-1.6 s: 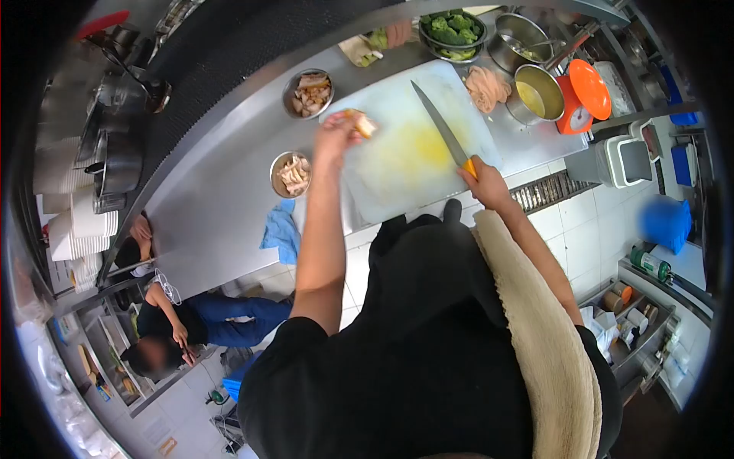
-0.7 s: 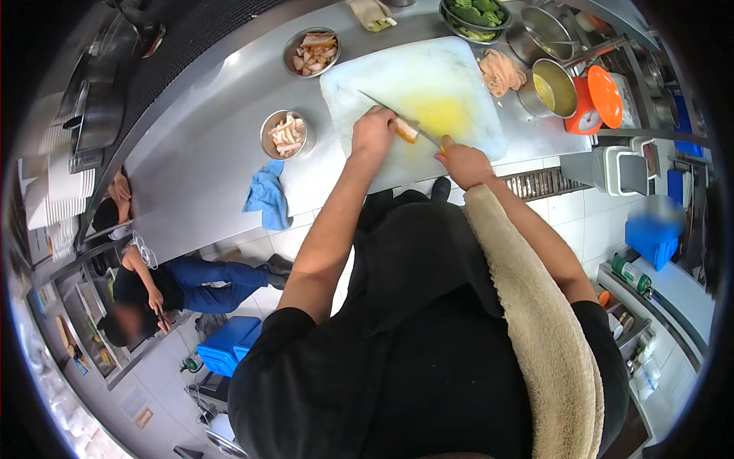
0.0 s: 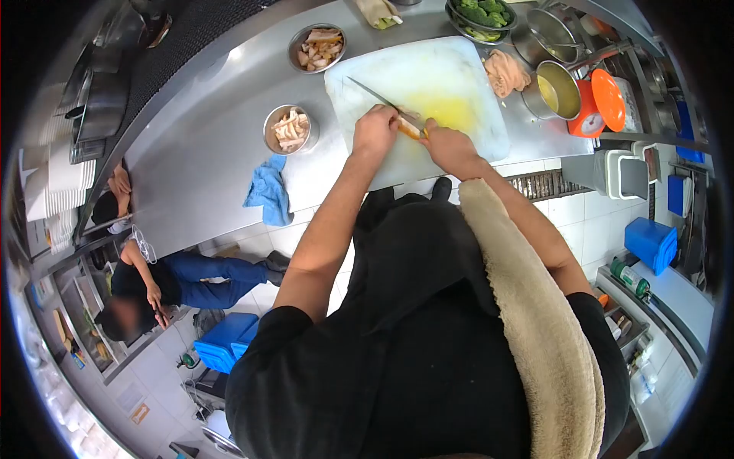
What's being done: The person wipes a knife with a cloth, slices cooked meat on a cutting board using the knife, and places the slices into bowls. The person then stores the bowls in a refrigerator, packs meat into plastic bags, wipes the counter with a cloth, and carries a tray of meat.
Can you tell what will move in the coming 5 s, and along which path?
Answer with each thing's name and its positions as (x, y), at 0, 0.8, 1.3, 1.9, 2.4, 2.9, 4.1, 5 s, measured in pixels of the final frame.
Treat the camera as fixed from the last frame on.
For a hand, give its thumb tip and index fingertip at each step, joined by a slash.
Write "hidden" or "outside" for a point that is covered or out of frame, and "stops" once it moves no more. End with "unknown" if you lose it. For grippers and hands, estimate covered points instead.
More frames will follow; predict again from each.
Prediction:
knife with yellow handle: (397, 110) (405, 123) (400, 116) (432, 129) (431, 134) (425, 128) (421, 133) (428, 141)
left hand: (396, 123)/(395, 117) (395, 125)/(394, 119) (392, 120)/(391, 116) (393, 118)/(391, 112) (394, 119)/(391, 110) (393, 115)/(392, 112) (386, 108)/(387, 109) (407, 136)/(406, 132)
right hand: (424, 141)/(434, 136) (430, 156)/(441, 150) (426, 146)/(437, 139) (455, 164)/(468, 157) (455, 169)/(468, 162) (450, 163)/(463, 156) (441, 168)/(453, 162) (444, 173)/(458, 165)

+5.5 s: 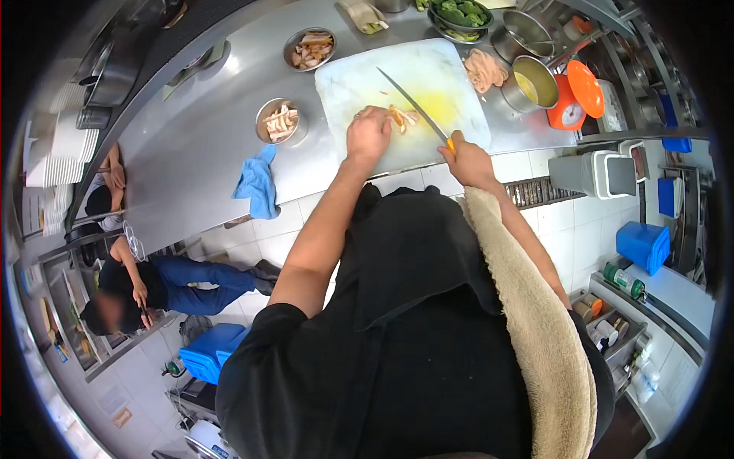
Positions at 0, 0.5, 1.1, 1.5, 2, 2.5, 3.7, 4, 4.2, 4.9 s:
knife with yellow handle: (425, 117) (416, 128) (445, 140) (413, 139) (357, 136) (398, 105) (442, 124) (434, 115) (411, 109) (405, 106)
piece of cooked pork with golden skin: hidden hidden hidden hidden hidden hidden (361, 69) (406, 122) stops
left hand: (386, 121)/(386, 116) (414, 126)/(403, 113) (383, 104)/(375, 90) (417, 114)/(403, 93) (328, 92)/(325, 77) (284, 90)/(278, 84) (365, 66)/(366, 68) (385, 125)/(377, 118) (396, 117)/(394, 108) (396, 117)/(394, 111)
right hand: (440, 151)/(456, 146) (432, 152)/(446, 139) (460, 173)/(468, 179) (421, 163)/(424, 174) (365, 152)/(376, 162) (416, 133)/(424, 143) (456, 153)/(467, 156) (448, 146)/(462, 150) (431, 138)/(444, 138) (425, 134)/(438, 131)

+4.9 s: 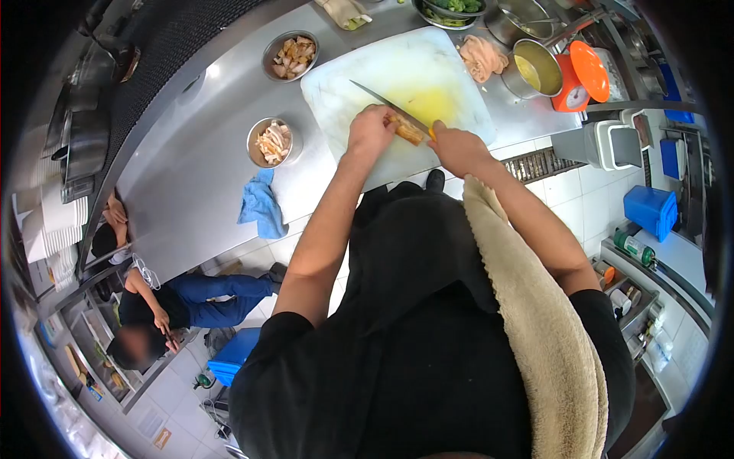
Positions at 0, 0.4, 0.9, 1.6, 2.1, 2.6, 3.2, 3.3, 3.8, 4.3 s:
knife with yellow handle: (404, 114) (397, 111) (400, 116) (409, 133) (395, 119) (411, 129) (406, 129) (406, 129) (395, 116) (397, 119)
right hand: (429, 143)/(441, 136) (425, 143)/(435, 138) (426, 149)/(437, 143) (432, 166)/(444, 161) (416, 153)/(428, 147) (435, 161)/(450, 155) (428, 165)/(442, 161) (427, 164)/(441, 161) (417, 151)/(429, 145) (417, 154)/(429, 147)

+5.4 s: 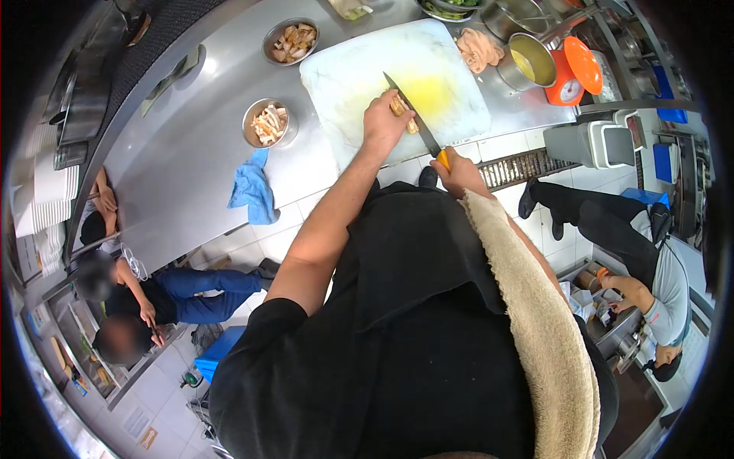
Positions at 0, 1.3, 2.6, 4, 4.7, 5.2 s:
knife with yellow handle: (422, 129) (427, 93) (446, 101) (373, 79) (427, 89) (423, 84)
small piece of cooked pork: hidden hidden (333, 52) (388, 99) (391, 97) (268, 117)
left hand: (414, 115)/(394, 93) (267, 79)/(267, 80) (331, 58)/(329, 61) (383, 99)/(384, 98) (390, 102)/(389, 95) (278, 122)/(270, 120)
right hand: (434, 163)/(446, 159) (443, 132)/(457, 131) (455, 137)/(469, 138) (397, 110)/(409, 106) (441, 122)/(454, 119) (441, 120)/(455, 119)

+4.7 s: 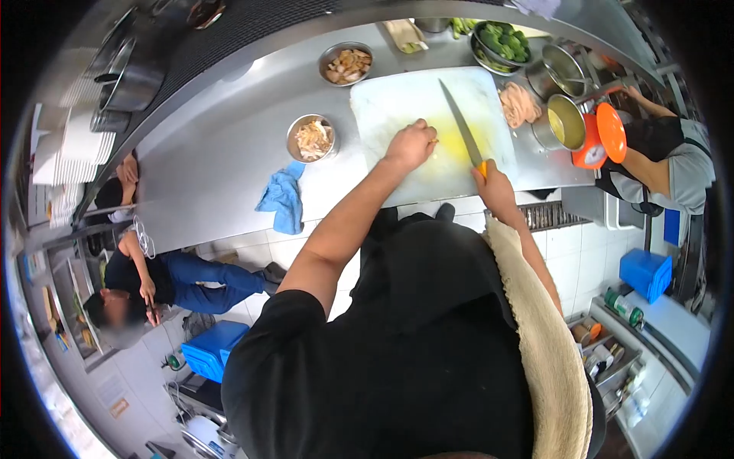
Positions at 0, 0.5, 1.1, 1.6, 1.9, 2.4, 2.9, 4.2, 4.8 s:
blue cloth: (282, 199) (282, 199) (282, 199) (282, 199) (282, 199) (282, 199) (282, 199) (282, 199) (296, 188)
small piece of cooked pork: (434, 140) (316, 134) hidden hidden hidden hidden hidden hidden hidden
left hand: (432, 144)/(432, 138) (325, 141)/(316, 138) (351, 71)/(344, 52) (356, 73)/(350, 54) (341, 61)/(336, 51) (345, 56)/(345, 49) (325, 64)/(322, 61) (385, 166)/(382, 145) (300, 195)/(290, 186)
right hand: (475, 172)/(486, 170) (474, 170)/(486, 170) (475, 170)/(487, 168) (475, 171)/(488, 170) (475, 171)/(488, 171) (474, 171)/(488, 171) (475, 171)/(487, 170) (420, 124)/(422, 112) (328, 127)/(337, 124)

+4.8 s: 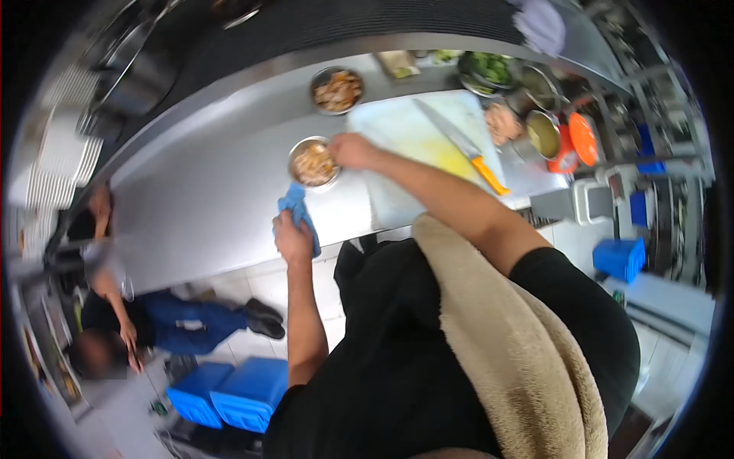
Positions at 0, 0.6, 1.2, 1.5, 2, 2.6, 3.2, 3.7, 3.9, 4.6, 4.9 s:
steel bowl of sliced meat: (314, 163) (457, 178) (556, 294) (564, 307) (574, 301) (586, 297) (620, 288) (634, 284) (632, 287) (659, 243) (658, 240)
steel bowl of meat chunks: (337, 91) (337, 91) (332, 89) (324, 87) (360, 97) (614, 186) (650, 237) (661, 227) (665, 226) (668, 206) (668, 196)
blue cloth: (297, 216) (319, 217) (319, 217) (319, 217) (319, 217) (319, 217) hidden hidden hidden hidden hidden
left hand: (301, 222)/(291, 214) (311, 124)/(305, 128) (332, 98)/(327, 100) (317, 96)/(316, 94) (353, 111)/(346, 111) (617, 184)/(615, 180) (652, 233)/(652, 234) (663, 223)/(661, 223) (666, 222)/(665, 222) (669, 204)/(668, 204) (669, 193)/(667, 193)
right hand: (329, 152)/(336, 148) (474, 190)/(473, 192) (559, 306)/(555, 309) (568, 315)/(562, 318) (577, 310)/(573, 311) (588, 304)/(584, 305) (620, 295)/(616, 296) (636, 288)/(632, 290) (635, 288)/(630, 290) (660, 248)/(659, 248) (659, 243)/(658, 243)

